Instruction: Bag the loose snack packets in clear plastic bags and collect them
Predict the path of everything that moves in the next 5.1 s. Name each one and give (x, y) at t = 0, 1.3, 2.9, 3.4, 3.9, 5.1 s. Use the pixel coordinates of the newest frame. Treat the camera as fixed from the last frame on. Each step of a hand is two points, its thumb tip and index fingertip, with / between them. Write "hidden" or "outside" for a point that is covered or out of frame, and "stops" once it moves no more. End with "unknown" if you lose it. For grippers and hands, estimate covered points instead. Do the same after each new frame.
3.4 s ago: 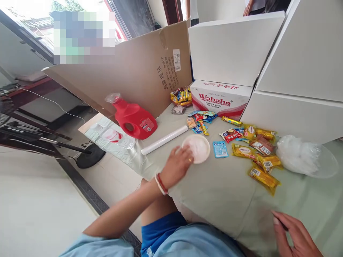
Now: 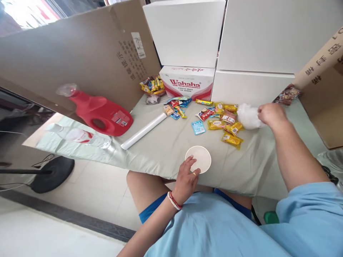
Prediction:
white paper bowl: (198, 160) (310, 98) hidden hidden hidden hidden
translucent pink plastic plate: (154, 90) (154, 90) (158, 105) (172, 115) stops
bunch of assorted snack packets: (153, 85) (153, 85) (158, 100) (172, 110) stops
bagged dark brown snack packet: (153, 100) (153, 100) (153, 100) (153, 100) (166, 135) (214, 168)
left hand: (195, 173)/(200, 173) (188, 175)/(191, 170) (162, 114)/(163, 116) (151, 125)/(149, 118) (167, 127)/(163, 126) (211, 169)/(215, 162)
right hand: (257, 114)/(254, 114) (303, 98)/(304, 103) unknown

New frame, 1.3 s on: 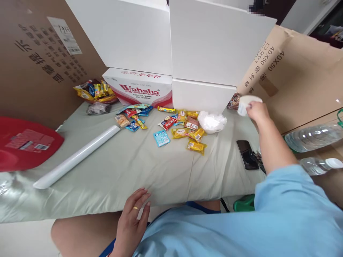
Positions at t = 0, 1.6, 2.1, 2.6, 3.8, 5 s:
translucent pink plastic plate: (98, 95) (104, 117) (126, 128) stops
bunch of assorted snack packets: (95, 89) (102, 111) (126, 123) stops
bagged dark brown snack packet: (99, 109) (99, 109) (99, 109) (119, 154) (179, 186) (242, 123)
left hand: (148, 203)/(152, 194) (112, 127)/(115, 129) (93, 145)/(90, 135) (120, 144)/(114, 143) (176, 185)/(179, 177) (160, 178)/(161, 172)

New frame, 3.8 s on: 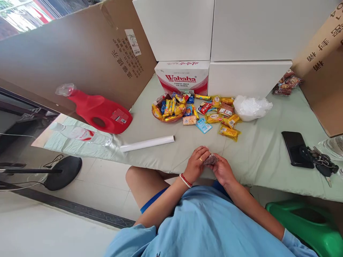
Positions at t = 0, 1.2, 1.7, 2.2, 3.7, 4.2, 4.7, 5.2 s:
translucent pink plastic plate: (169, 112) (169, 112) (169, 112) (169, 112) hidden (295, 108) (291, 95) (294, 101)
bagged dark brown snack packet: (211, 160) (293, 110) (286, 101) (275, 88) hidden hidden hidden hidden
left hand: (208, 161)/(211, 154) (193, 153)/(194, 149) (193, 154)/(197, 152) (194, 158)/(197, 155) stops
right hand: (211, 156)/(209, 156) (291, 107)/(298, 109) unknown

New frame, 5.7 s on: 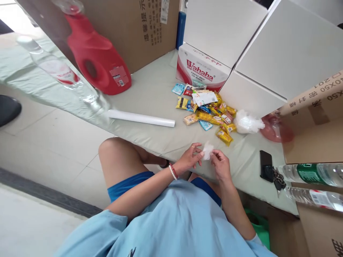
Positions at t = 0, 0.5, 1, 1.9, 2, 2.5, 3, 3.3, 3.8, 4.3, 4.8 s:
clear plastic bag: (206, 151) (187, 163) (188, 156) (194, 159) (195, 163) (202, 164) (197, 155) (192, 151) (193, 153) (190, 157) (193, 160)
crumpled clear plastic bag: (210, 148) (242, 154) hidden hidden hidden hidden hidden hidden hidden hidden hidden
left hand: (202, 153)/(201, 148) (190, 166)/(189, 161) (185, 159)/(186, 160) (192, 165)/(188, 161) (194, 165)/(189, 164) (190, 165)/(187, 165) (184, 160)/(187, 158) (183, 154)/(182, 158) (183, 166)/(187, 159) (178, 161)/(186, 161) (180, 161)/(187, 166)
right hand: (211, 154)/(212, 154) (244, 152)/(250, 151) (214, 153)/(215, 148) (204, 159)/(206, 159) (206, 160)/(208, 160) (212, 163)/(214, 156) (216, 163)/(217, 163) (223, 162)/(225, 160) (198, 164)/(196, 165) (201, 163)/(201, 163) (205, 165)/(205, 166)

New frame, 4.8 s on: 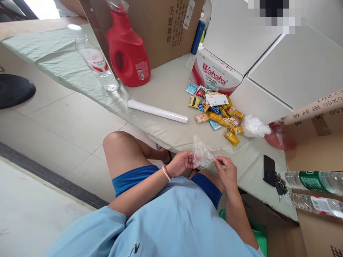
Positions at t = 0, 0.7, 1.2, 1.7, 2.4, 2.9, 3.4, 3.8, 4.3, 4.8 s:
clear plastic bag: (205, 153) (210, 159) (224, 141) (227, 144) (222, 145) (225, 143) (221, 143) (220, 148) (216, 148) (210, 142)
left hand: (194, 152)/(199, 158) (195, 149)/(191, 152) (190, 125)/(186, 123) (207, 158)/(218, 157) (187, 146)/(188, 149) (190, 154)/(193, 152) (189, 146)/(191, 148) (197, 137)/(196, 140) (198, 141)/(198, 133) (199, 141)/(199, 130)
right hand: (216, 160)/(215, 160) (227, 160)/(227, 163) (244, 148)/(244, 152) (232, 147)/(231, 152) (235, 153)/(234, 157) (231, 151)/(227, 149) (195, 156)/(191, 152) (190, 161)/(184, 155) (192, 166)/(186, 156) (210, 149)/(212, 141)

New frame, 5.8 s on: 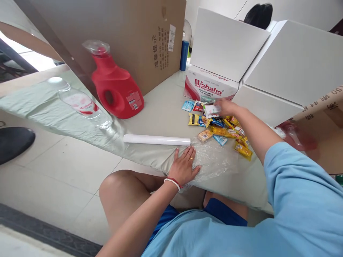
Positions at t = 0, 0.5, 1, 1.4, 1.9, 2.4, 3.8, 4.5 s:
clear plastic bag: (212, 161) (212, 161) (212, 161) (212, 161) (212, 161) (212, 161) (217, 157) (220, 166)
white snack packet: (213, 110) (224, 107) (211, 160) (208, 158) (210, 152) (209, 162) stops
left hand: (200, 166)/(198, 151) (204, 173)/(198, 151) (204, 178)/(198, 152) (203, 177)/(198, 151) (205, 177)/(198, 151) (204, 176)/(197, 150) (185, 149)/(185, 142) (194, 164)/(200, 164)
right hand: (218, 116)/(214, 105) (221, 121)/(222, 118) (216, 152)/(220, 148) (208, 166)/(208, 154) (212, 161)/(211, 149) (212, 170)/(209, 156) (222, 149)/(220, 144) (215, 172)/(203, 164)

